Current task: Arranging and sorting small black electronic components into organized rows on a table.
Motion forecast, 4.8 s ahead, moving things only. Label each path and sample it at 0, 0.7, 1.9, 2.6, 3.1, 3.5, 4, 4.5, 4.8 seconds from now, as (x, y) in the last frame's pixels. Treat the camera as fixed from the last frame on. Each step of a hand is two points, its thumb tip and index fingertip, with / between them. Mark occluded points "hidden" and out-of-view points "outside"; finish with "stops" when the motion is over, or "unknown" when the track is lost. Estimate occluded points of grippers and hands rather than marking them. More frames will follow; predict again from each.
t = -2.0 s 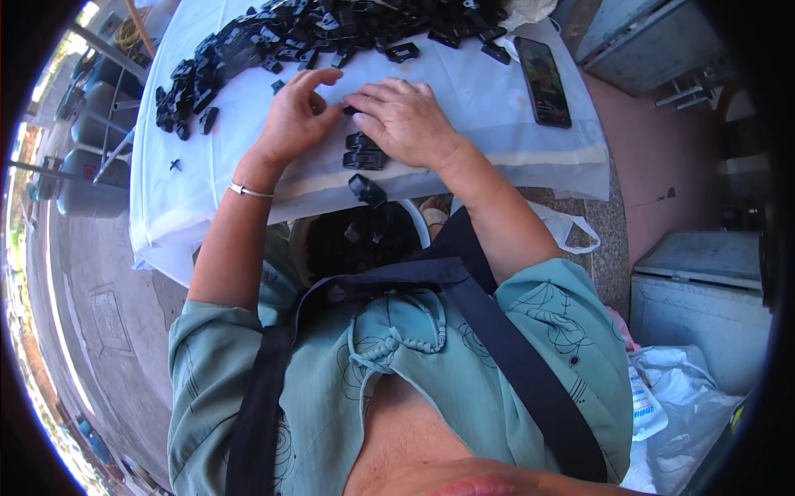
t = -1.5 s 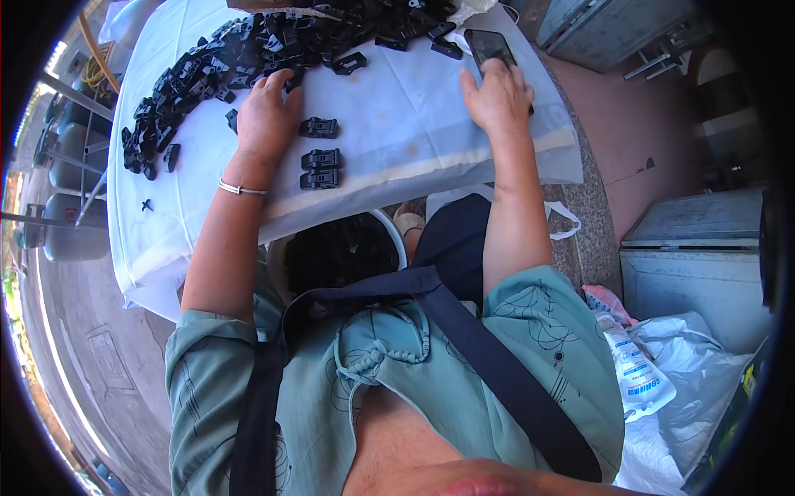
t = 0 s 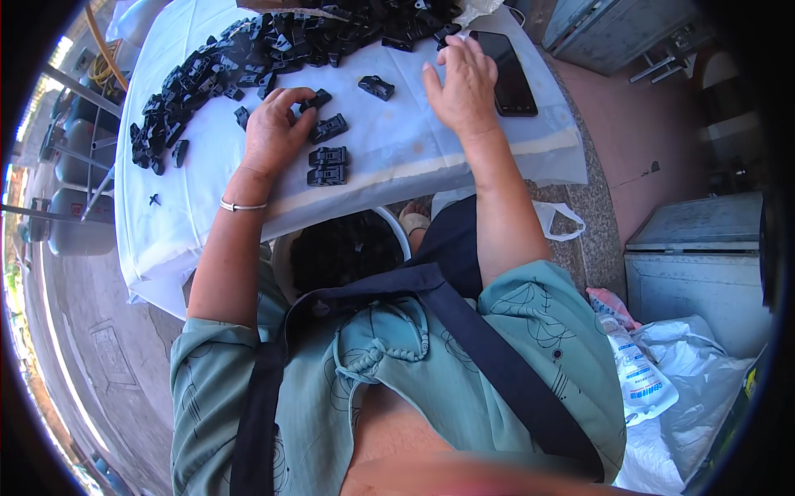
black plastic clip: (376, 87) (376, 87) (376, 87) (350, 88) (313, 110) (335, 124) stops
black plastic clip: (316, 100) (315, 97) hidden (332, 104) hidden hidden hidden hidden hidden
right hand: (428, 64)/(444, 54) (462, 72)/(482, 71) (438, 86)/(453, 79) (359, 95)/(351, 74) (337, 108)/(321, 99) (446, 66)/(453, 43) (414, 49)/(423, 24) (376, 91)/(366, 72) (392, 80)/(371, 64)

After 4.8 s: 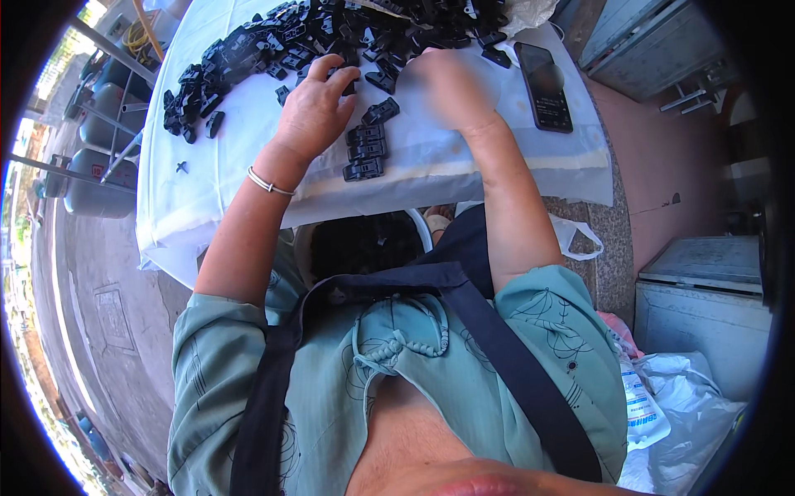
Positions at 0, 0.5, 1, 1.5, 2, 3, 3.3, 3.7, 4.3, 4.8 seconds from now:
black plastic clip: hidden hidden (336, 89) (419, 117) (370, 115) (365, 168) stops
black plastic clip: hidden (410, 91) (424, 88) (424, 88) (424, 88) (421, 101) (419, 101) (404, 88) (374, 109) (375, 143)
left hand: (350, 96)/(357, 71) (338, 100)/(339, 93) (316, 97)/(322, 78) (373, 99)/(377, 79) (368, 127)/(370, 82) (372, 86)/(359, 90) (370, 88)/(356, 74) (372, 107)/(374, 82) (367, 90)/(379, 66) (389, 99)/(397, 85)
right hand: (432, 80)/(414, 62) (416, 83)/(415, 66) (338, 98)/(341, 79) (421, 122)/(413, 100) (385, 122)/(371, 109) (421, 108)/(422, 86) (418, 108)/(422, 87) (410, 97)/(407, 70) (391, 115)/(379, 103) (411, 74)/(405, 52)

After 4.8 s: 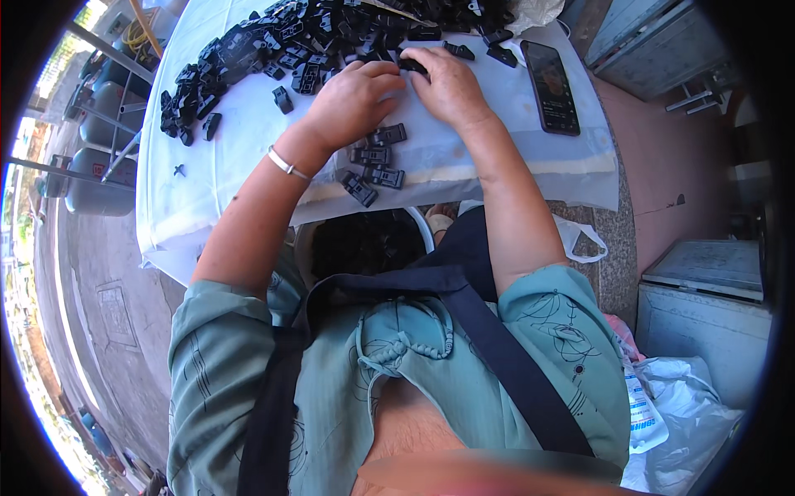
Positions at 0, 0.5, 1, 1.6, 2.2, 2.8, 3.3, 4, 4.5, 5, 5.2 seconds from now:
black plastic clip: hidden (346, 73) (355, 101) hidden hidden hidden hidden hidden hidden hidden hidden
black plastic clip: (414, 67) (428, 71) (392, 114) (351, 130) (318, 176) stops
black plastic clip: hidden hidden hidden (288, 96) (325, 119) hidden hidden hidden hidden hidden hidden
black plastic clip: hidden (377, 78) (377, 78) (377, 78) (371, 102) (330, 122) (343, 159) stops
black plastic clip: hidden hidden hidden hidden hidden hidden (344, 70) (363, 132) (367, 105) (319, 124) (338, 128)
black plastic clip: hidden hidden hidden hidden hidden hidden (328, 83) (319, 96) (333, 113) hidden hidden
left hand: (391, 98)/(400, 83) (339, 87)/(342, 64) (344, 110)/(347, 83) (349, 137)/(349, 105) (321, 128)/(324, 111) (341, 134)/(333, 77) (333, 89)/(331, 67) (315, 97)/(320, 80) (339, 122)/(343, 85) (325, 125)/(321, 82) (299, 95)/(297, 71)
right hand: (414, 71)/(409, 49) (432, 74)/(432, 61) (409, 115)/(398, 95) (377, 135)/(368, 112) (393, 103)/(384, 86) (356, 119)/(341, 101) (361, 81)/(351, 61) (388, 122)/(374, 112) (385, 106)/(374, 82) (350, 122)/(330, 108) (369, 107)/(357, 85)

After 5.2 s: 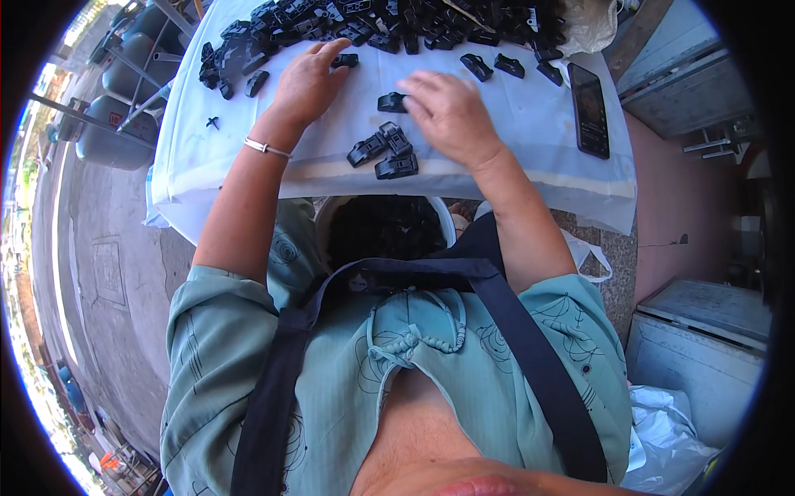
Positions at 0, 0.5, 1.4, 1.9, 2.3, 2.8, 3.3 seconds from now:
black plastic clip: (344, 60) (384, 82) hidden hidden hidden hidden hidden
black plastic clip: (476, 66) (429, 81) (391, 86) stops
left hand: (349, 71)/(351, 48) (377, 90)/(381, 60) (382, 101)/(386, 56) (368, 82)/(377, 58) (442, 25)/(439, 5) (417, 53)/(421, 35) (380, 87)/(384, 74)
right hand: (419, 95)/(411, 72) (439, 86)/(436, 64) (404, 89)/(392, 74) (403, 107)/(395, 86) (522, 6)/outside (483, 27)/(492, 17) (464, 81)/(463, 66)

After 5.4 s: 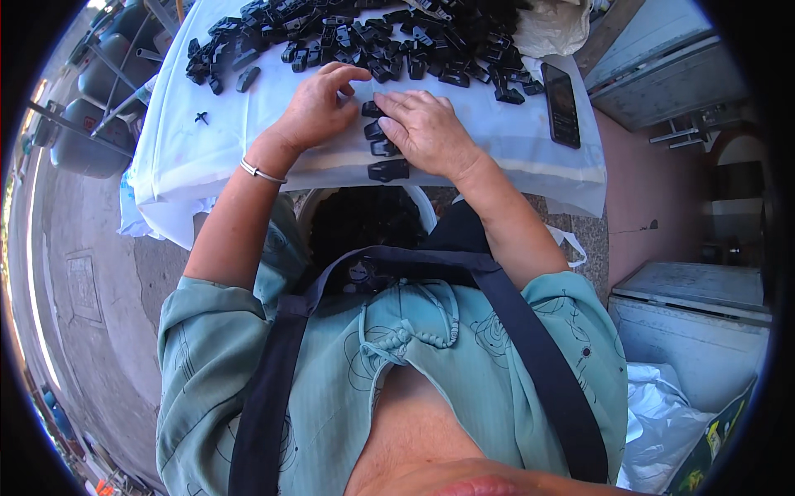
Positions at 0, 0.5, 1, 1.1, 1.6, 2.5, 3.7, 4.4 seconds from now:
black plastic clip: (373, 109) (380, 131) (380, 131) (380, 131) (380, 131) (380, 131) (380, 131) hidden
black plastic clip: hidden (374, 96) (366, 91) (364, 93) (361, 96) (373, 141) stops
black plastic clip: hidden hidden hidden hidden hidden (372, 64) (371, 103) (374, 148)
left hand: (354, 98)/(372, 69) (368, 103)/(381, 86) (369, 106)/(378, 63) (366, 108)/(373, 64) (358, 109)/(364, 71) (371, 69)/(367, 48) (361, 109)/(373, 71) (384, 98)/(392, 85)
right hand: (385, 120)/(380, 96) (444, 93)/(447, 81) (385, 95)/(375, 79) (379, 99)/(367, 86) (370, 96)/(358, 88) (417, 72)/(417, 57) (387, 113)/(373, 99) (430, 99)/(434, 86)

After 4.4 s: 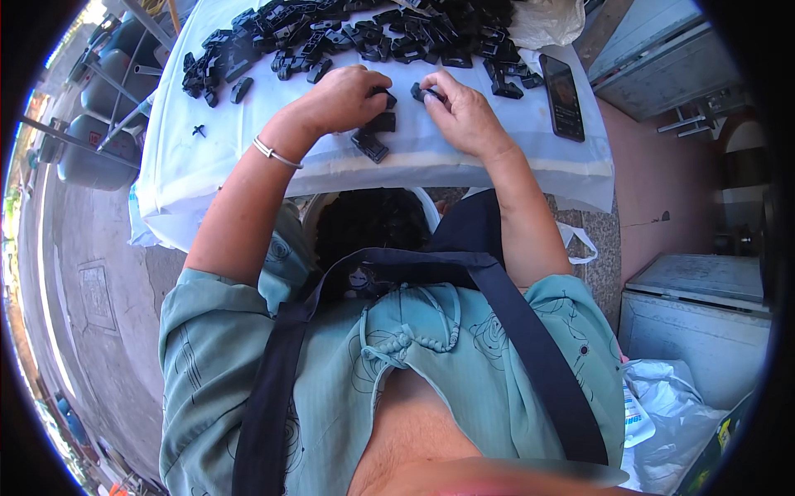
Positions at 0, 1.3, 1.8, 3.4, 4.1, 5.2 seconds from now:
black plastic clip: (425, 93) (379, 135) (379, 135) (379, 135) (379, 135) hidden
black plastic clip: hidden (368, 93) (389, 123) (389, 123) (389, 123) hidden
black plastic clip: hidden hidden (355, 81) (387, 105) (387, 105) hidden
black plastic clip: hidden hidden hidden hidden (373, 83) (384, 101)
black plastic clip: hidden hidden hidden (456, 61) (459, 76) (423, 94)
left hand: (380, 99)/(388, 85) (379, 106)/(376, 67) (350, 90)/(350, 70) (337, 56)/(354, 29) (379, 82)/(386, 71) (371, 113)/(375, 85)
right hand: (428, 97)/(431, 85) (390, 106)/(378, 84) (407, 70)/(400, 49) (410, 92)/(400, 78) (469, 90)/(469, 68) (428, 108)/(419, 80)

